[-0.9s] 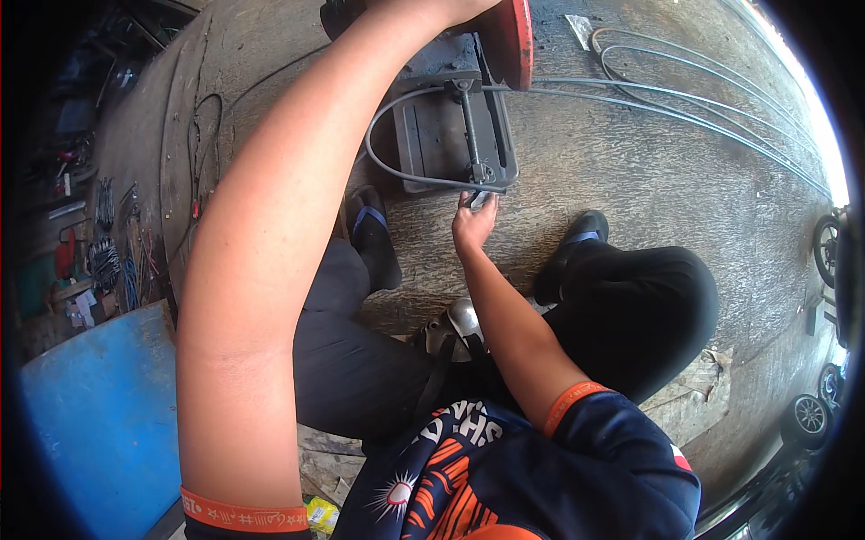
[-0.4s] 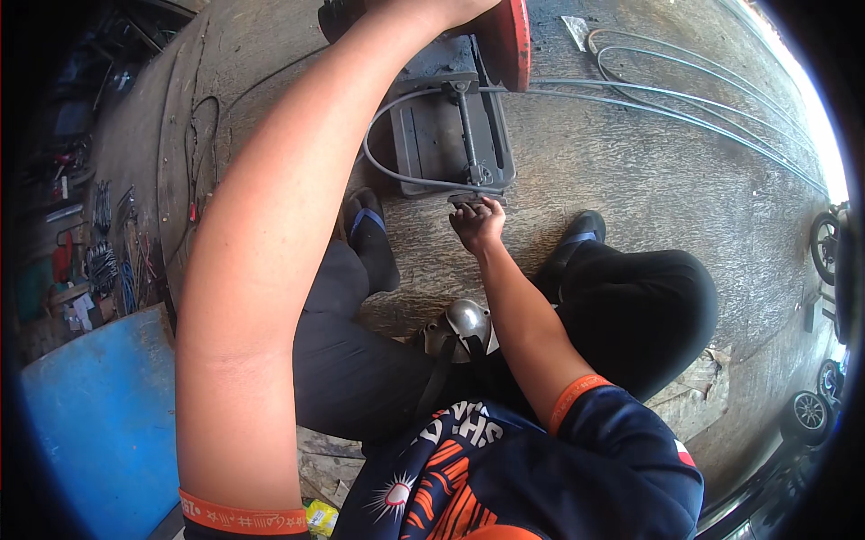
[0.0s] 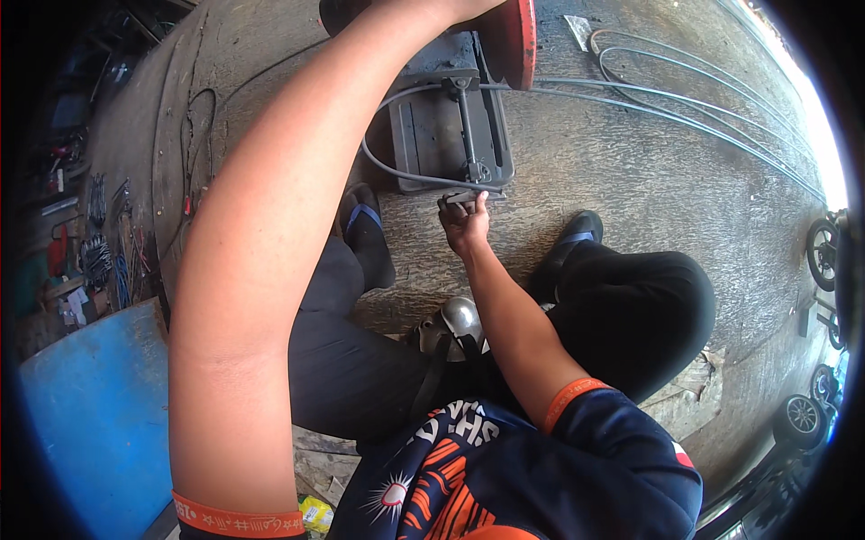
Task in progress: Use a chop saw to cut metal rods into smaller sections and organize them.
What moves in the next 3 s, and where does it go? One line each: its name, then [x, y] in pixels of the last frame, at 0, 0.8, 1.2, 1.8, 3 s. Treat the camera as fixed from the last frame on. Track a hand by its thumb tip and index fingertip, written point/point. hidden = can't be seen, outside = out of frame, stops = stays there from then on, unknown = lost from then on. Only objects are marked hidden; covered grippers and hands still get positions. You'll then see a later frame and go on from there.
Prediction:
red chop saw head: [489, 34] [457, 0] [457, 0] [457, 0] outside
short straight metal rod: hidden [345, 165] [345, 167] [317, 121] [514, 139]
left hand: outside [336, 171]/[327, 163] [331, 197]/[326, 193] [285, 146]/[285, 133] outside
right hand: [487, 193]/[459, 192] [486, 205]/[472, 202] [474, 216]/[453, 221] [362, 185]/[361, 187] [521, 186]/[517, 183]

